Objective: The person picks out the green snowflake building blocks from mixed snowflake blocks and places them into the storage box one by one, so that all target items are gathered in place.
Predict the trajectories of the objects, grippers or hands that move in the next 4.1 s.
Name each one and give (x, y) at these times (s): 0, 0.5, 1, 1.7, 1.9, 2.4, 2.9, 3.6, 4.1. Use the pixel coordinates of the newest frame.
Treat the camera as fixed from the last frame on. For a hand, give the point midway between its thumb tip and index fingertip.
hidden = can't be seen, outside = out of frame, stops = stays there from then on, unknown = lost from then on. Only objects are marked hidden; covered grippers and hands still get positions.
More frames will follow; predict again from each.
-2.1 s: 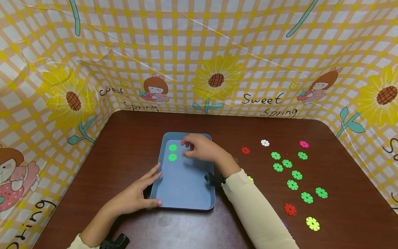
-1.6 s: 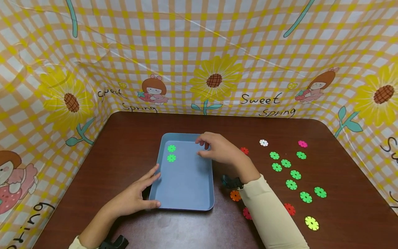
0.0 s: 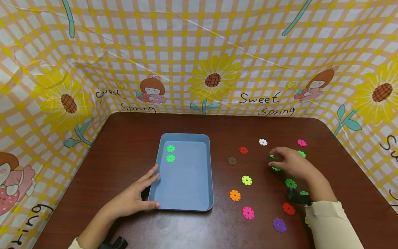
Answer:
green snowflake block: (275, 167) (275, 167) (276, 166) (276, 165) (276, 165) (276, 166) (274, 165) (267, 160) (256, 155)
right hand: (277, 160) (282, 165) (283, 166) (284, 166) (282, 166) (283, 167) (281, 166) (274, 160) (264, 156)

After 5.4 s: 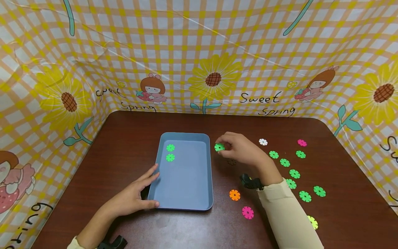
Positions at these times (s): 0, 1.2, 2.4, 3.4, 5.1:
green snowflake block: (220, 147) (194, 146) (175, 152) (173, 161) (169, 168)
right hand: (228, 149) (202, 147) (185, 153) (182, 163) (179, 168)

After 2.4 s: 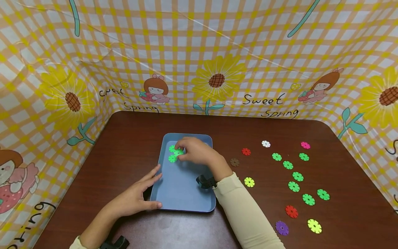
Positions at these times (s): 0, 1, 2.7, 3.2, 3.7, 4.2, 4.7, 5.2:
green snowflake block: (178, 153) (175, 162) (171, 169) stops
right hand: (188, 154) (185, 164) (181, 169) (182, 168) (184, 163) (192, 156) (209, 153) (233, 151)

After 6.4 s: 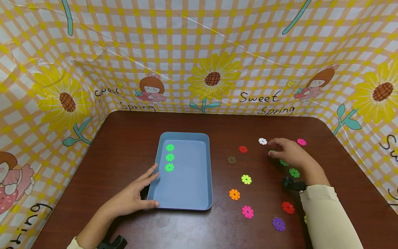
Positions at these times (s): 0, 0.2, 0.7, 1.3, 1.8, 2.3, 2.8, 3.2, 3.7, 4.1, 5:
green snowflake block: (272, 153) (272, 153) (272, 153) (273, 154) (274, 153) (273, 153) (272, 153) (270, 151) (260, 145) (252, 143) (228, 139)
right hand: (277, 149) (280, 151) (280, 154) (281, 155) (281, 154) (280, 154) (280, 154) (277, 152) (268, 146) (261, 144) (238, 140)

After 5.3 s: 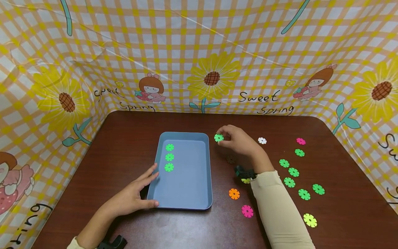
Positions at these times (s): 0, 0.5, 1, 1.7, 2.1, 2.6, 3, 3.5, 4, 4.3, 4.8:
green snowflake block: (218, 138) (204, 138) (191, 143) (178, 150) (173, 158) (171, 162) (170, 167) (169, 175) (168, 178) stops
right hand: (228, 139) (213, 140) (201, 144) (189, 151) (184, 158) (181, 164) (180, 169) (179, 176) (179, 179) stops

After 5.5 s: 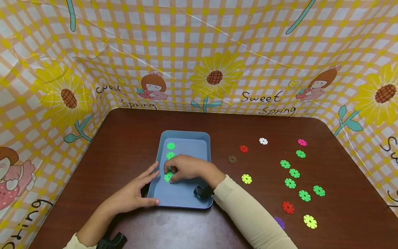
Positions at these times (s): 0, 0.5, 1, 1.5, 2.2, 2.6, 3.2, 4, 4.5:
right hand: (180, 178) (180, 174) (186, 165) (204, 157) (255, 154) (284, 157) (295, 174) (295, 184) (296, 184)

